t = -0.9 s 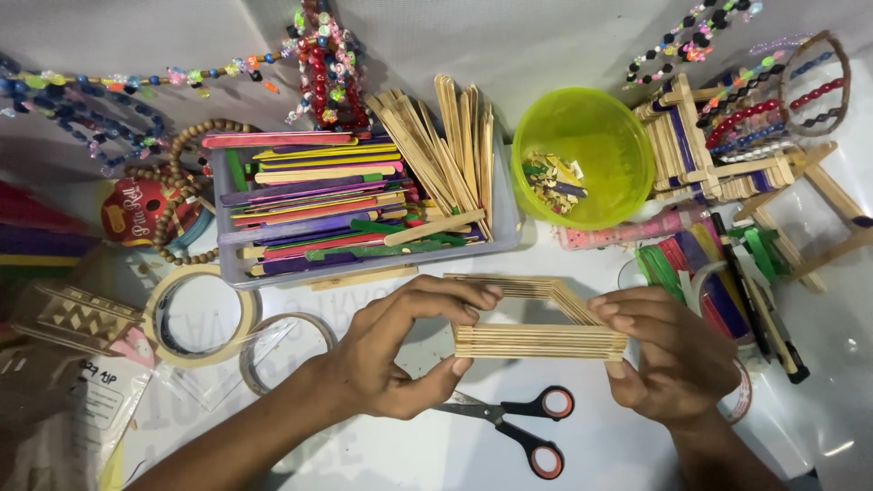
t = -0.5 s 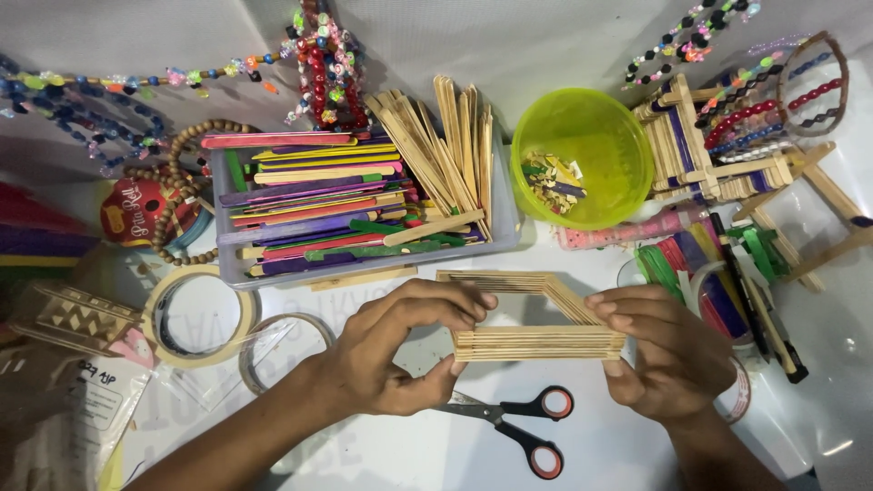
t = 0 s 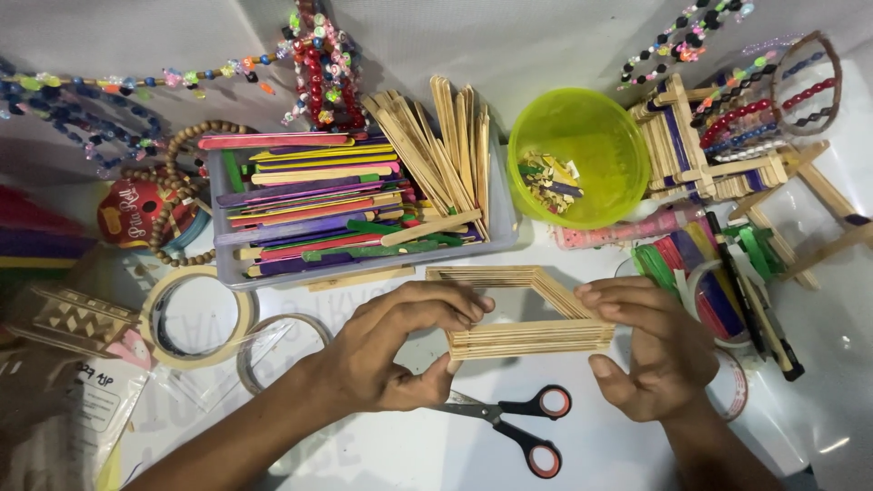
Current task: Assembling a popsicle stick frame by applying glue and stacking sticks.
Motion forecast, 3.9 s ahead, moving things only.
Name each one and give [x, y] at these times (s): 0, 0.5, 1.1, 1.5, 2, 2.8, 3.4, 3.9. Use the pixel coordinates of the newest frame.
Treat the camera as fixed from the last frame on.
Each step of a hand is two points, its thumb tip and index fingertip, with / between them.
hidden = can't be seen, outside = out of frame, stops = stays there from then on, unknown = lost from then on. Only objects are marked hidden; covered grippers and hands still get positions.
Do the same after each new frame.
stacked wooden popsicle stick frame: [525, 319] [523, 324] [513, 323] [554, 315] [558, 331] [518, 327] [516, 326] [514, 318]
white glue bottle with thin nozzle: hidden hidden hidden hidden hidden [782, 205] [790, 219] [794, 255]
left hand: [458, 361]/[462, 321] [454, 355]/[455, 320] [443, 353]/[449, 314] [482, 346]/[492, 302] [498, 355]/[512, 308] [462, 339]/[472, 283] [454, 328]/[462, 278] [441, 312]/[442, 262]
right hand: [596, 352]/[606, 316] [591, 358]/[603, 323] [602, 355]/[615, 306] [670, 238]/[692, 211] [624, 226]/[654, 222] [781, 241]/[789, 196] [783, 246]/[754, 221] [799, 292]/[775, 233]

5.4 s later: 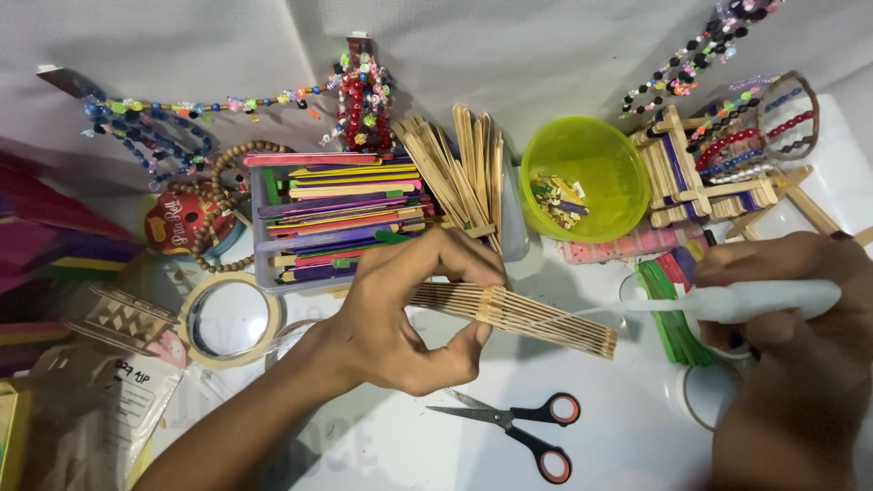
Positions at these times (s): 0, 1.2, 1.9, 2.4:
white glue bottle with thin nozzle: [750, 300] [737, 316] stops
right hand: [750, 310]/[715, 335] [716, 340]/[700, 280] stops

